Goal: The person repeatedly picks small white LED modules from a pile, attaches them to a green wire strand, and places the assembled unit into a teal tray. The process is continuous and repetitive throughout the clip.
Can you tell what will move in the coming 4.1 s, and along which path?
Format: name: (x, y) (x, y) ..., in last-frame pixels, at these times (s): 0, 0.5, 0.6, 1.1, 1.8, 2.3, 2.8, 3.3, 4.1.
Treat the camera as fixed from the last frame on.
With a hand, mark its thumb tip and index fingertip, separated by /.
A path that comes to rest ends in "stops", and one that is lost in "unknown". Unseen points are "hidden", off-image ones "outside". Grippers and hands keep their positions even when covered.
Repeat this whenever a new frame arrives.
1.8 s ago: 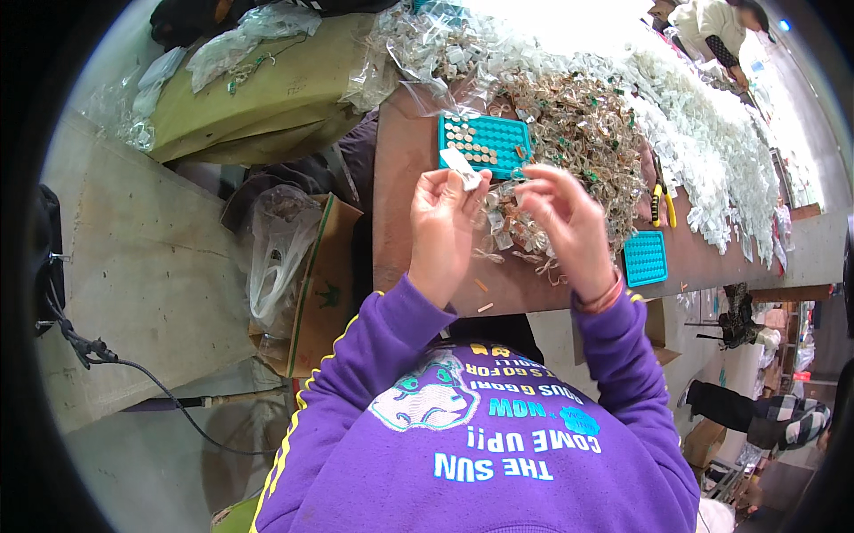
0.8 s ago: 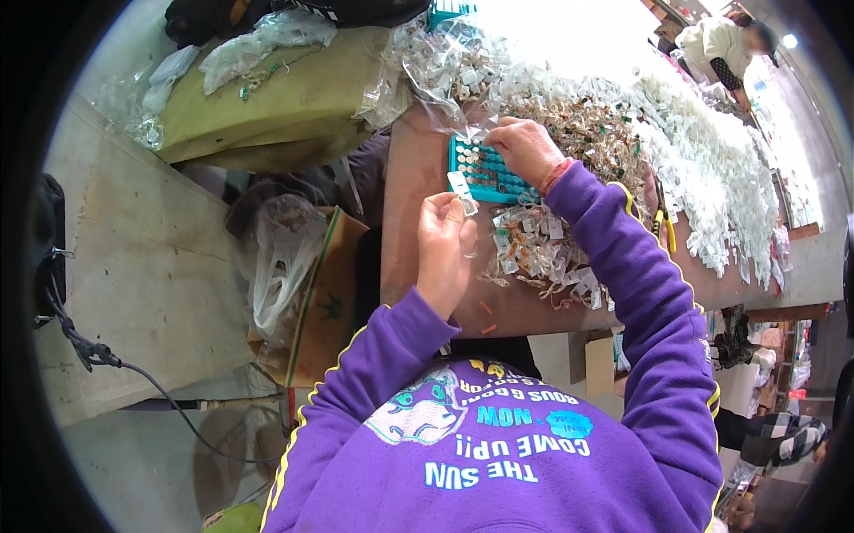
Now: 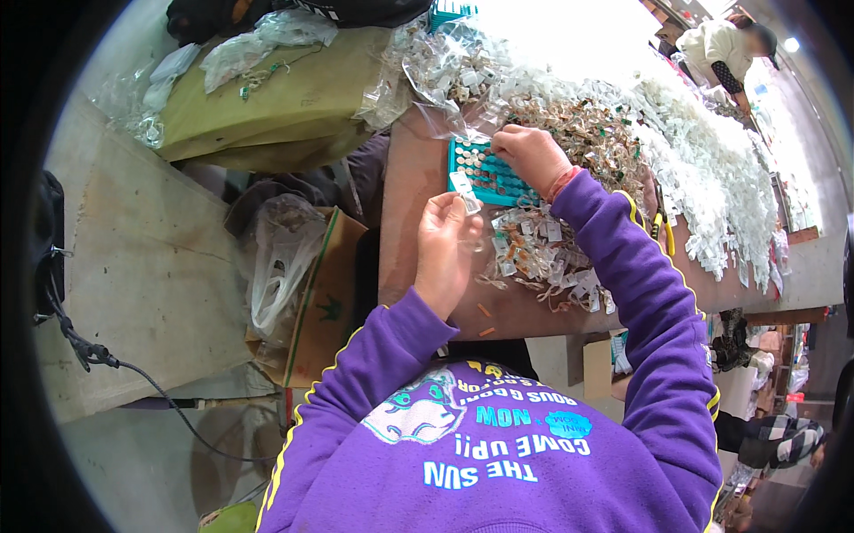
white plastic LED module case with wire: (467, 197) (473, 197) (476, 197) (488, 194) (485, 198) (482, 200) (483, 199) (498, 204) (508, 220)
left hand: (455, 198)/(458, 194) (460, 198)/(463, 192) (464, 198)/(467, 193) (478, 205)/(479, 200) (472, 202)/(478, 199) (467, 197)/(474, 196) (472, 199)/(474, 196) (487, 210)/(489, 205) (487, 216)/(502, 207)
right hand: (498, 149)/(496, 146) (496, 149)/(494, 146) (506, 175)/(502, 169) (506, 218)/(495, 208) (497, 222)/(486, 204) (482, 152)/(473, 148) (511, 159)/(504, 151) (508, 212)/(505, 201) (508, 206)/(504, 184)

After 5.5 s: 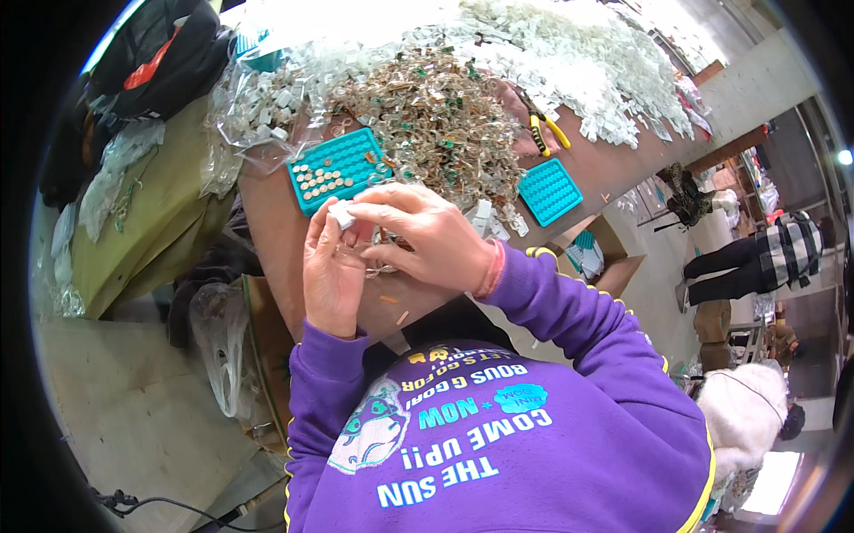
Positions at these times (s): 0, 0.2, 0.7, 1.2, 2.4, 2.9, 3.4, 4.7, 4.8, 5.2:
white plastic LED module case with wire: (342, 215) (343, 215) (343, 220) (332, 226) (375, 213) (383, 221) (379, 219) hidden hidden hidden
left hand: (327, 218)/(334, 200) (327, 225)/(331, 204) (326, 226)/(330, 208) (315, 230)/(317, 211) (354, 211)/(375, 195) (375, 216)/(384, 200) (364, 212)/(379, 201) (332, 102)/(337, 87) (342, 118)/(339, 116) (344, 122)/(337, 116)
right hand: (372, 245)/(360, 212) (466, 219)/(460, 199) (529, 119)/(525, 113) (510, 111)/(508, 109) (391, 197)/(384, 188) (395, 215)/(387, 203) (393, 211)/(392, 204) (467, 236)/(466, 229) (485, 233)/(486, 225) (501, 234)/(501, 227)

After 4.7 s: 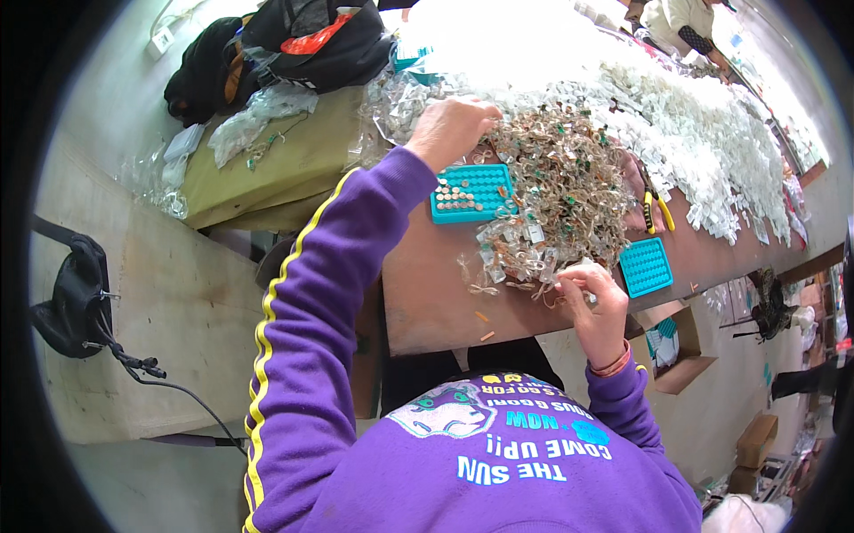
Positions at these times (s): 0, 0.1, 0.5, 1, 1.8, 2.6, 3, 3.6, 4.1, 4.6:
LED wire strand with green circuit board: hidden hidden hidden (503, 223) (530, 253) (526, 290) (532, 293) (532, 288) (522, 272) (521, 283)
left hand: (479, 133)/(486, 121) (484, 149)/(481, 146) (483, 152)/(478, 145) (487, 207)/(489, 207) (502, 271)/(502, 256) (496, 252)/(513, 256) (506, 255)/(520, 259) (506, 252)/(518, 258) (492, 235)/(509, 238) (504, 244)/(517, 247)
right hand: (564, 282)/(566, 276) (580, 285)/(583, 278) (592, 291)/(595, 284) (525, 255)/(530, 224) (542, 243)/(533, 225) (528, 271)/(523, 252) (532, 267)/(526, 254) (533, 262)/(526, 252) (527, 270)/(521, 262) (527, 282)/(536, 263)

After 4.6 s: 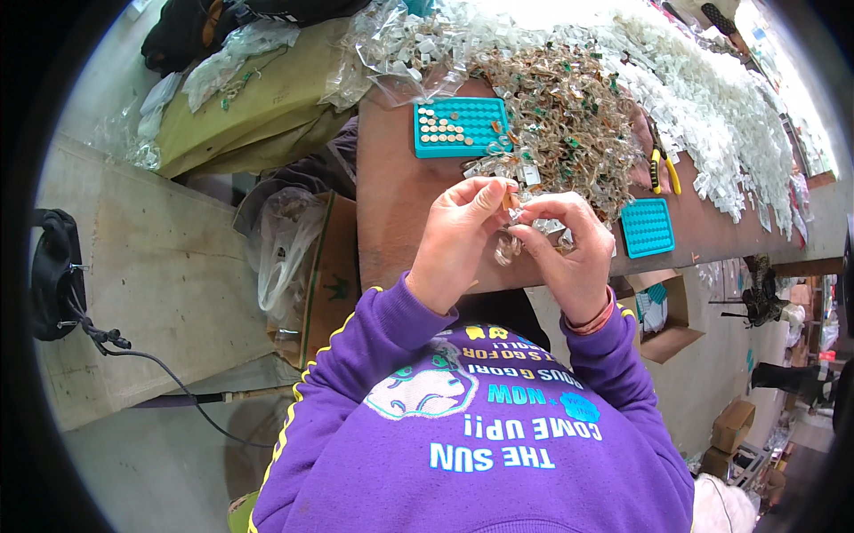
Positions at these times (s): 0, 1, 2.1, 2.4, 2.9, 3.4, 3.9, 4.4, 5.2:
LED wire strand with green circuit board: (512, 229) (520, 229) (533, 222) (563, 232) (564, 223) (555, 214) (478, 205) (477, 201) (472, 201)
white hinged plastic module case: (531, 175) (531, 175) (531, 175) (537, 157) (545, 132) (528, 124) (480, 192) (463, 163) (461, 168)
left hand: (495, 182)/(510, 188) (494, 181)/(509, 183) (520, 198)/(514, 193) (520, 175)/(534, 173) (549, 134)/(545, 124) (521, 109)/(530, 109) (466, 190)/(469, 187) (456, 172)/(451, 161) (459, 180)/(450, 171)
right hand: (519, 229)/(531, 208) (537, 208)/(536, 197) (533, 227)/(542, 213) (567, 234)/(575, 227) (575, 221)/(574, 215) (569, 202)/(560, 192) (509, 198)/(492, 199) (492, 169)/(483, 171) (488, 175)/(481, 180)

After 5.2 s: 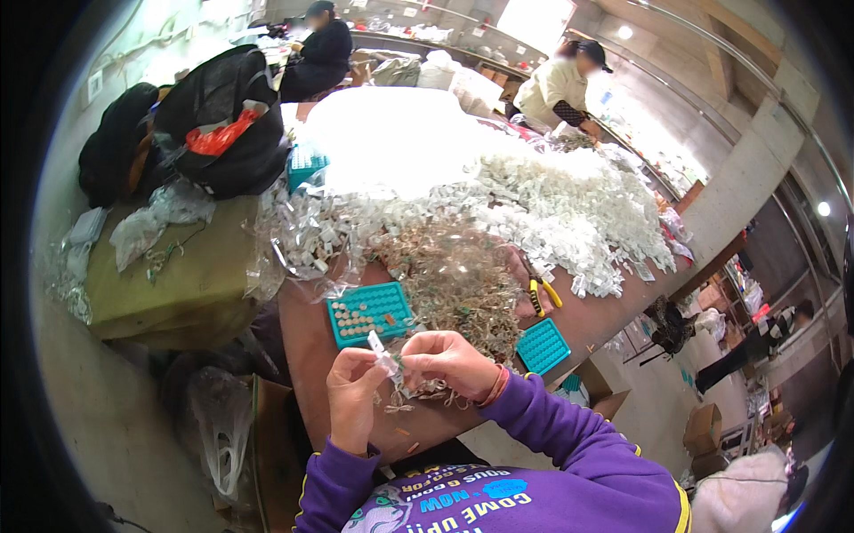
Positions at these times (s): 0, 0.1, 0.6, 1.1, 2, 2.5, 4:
white hinged plastic module case: (384, 357) (384, 357) (401, 352) (381, 347) (368, 348) (346, 346) (366, 338)
silver button battery: (363, 306) (363, 306) (363, 306) (363, 306) (363, 306) (363, 306) (365, 346)
left hand: (383, 365)/(374, 359) (384, 366)/(375, 358) (405, 371)/(397, 362) (389, 356)/(378, 352) (363, 349)/(359, 347) (341, 346)/(342, 343) (360, 349)/(360, 341)
right hand: (408, 359)/(402, 363) (410, 356)/(403, 358) (415, 367)/(412, 363) (403, 363)/(400, 367) (390, 374)/(386, 365) (386, 328)/(389, 322) (380, 347)/(372, 340)

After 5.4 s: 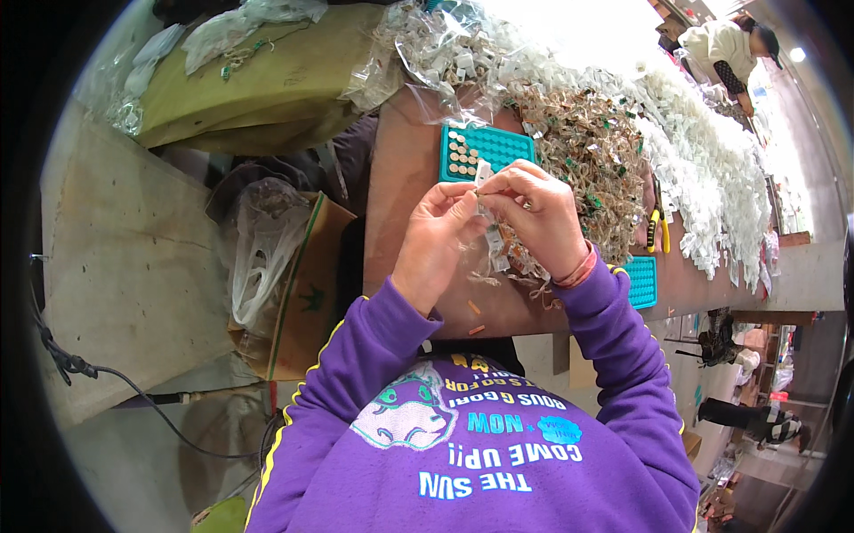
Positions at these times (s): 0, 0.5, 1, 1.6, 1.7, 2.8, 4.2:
white hinged plastic module case: (483, 184) (496, 205) (488, 212) (512, 236) (512, 236) (481, 200) (484, 209)
left hand: (468, 194)/(472, 186) (471, 198)/(483, 186) (469, 189)/(499, 187) (503, 234)/(509, 224) (503, 235)/(509, 225) (462, 201)/(471, 187) (466, 202)/(477, 194)
right hand: (487, 201)/(488, 192) (498, 185)/(495, 165) (495, 226)/(490, 196) (511, 249)/(512, 228) (512, 249)/(512, 229) (640, 195)/(639, 188) (656, 193)/(654, 187)

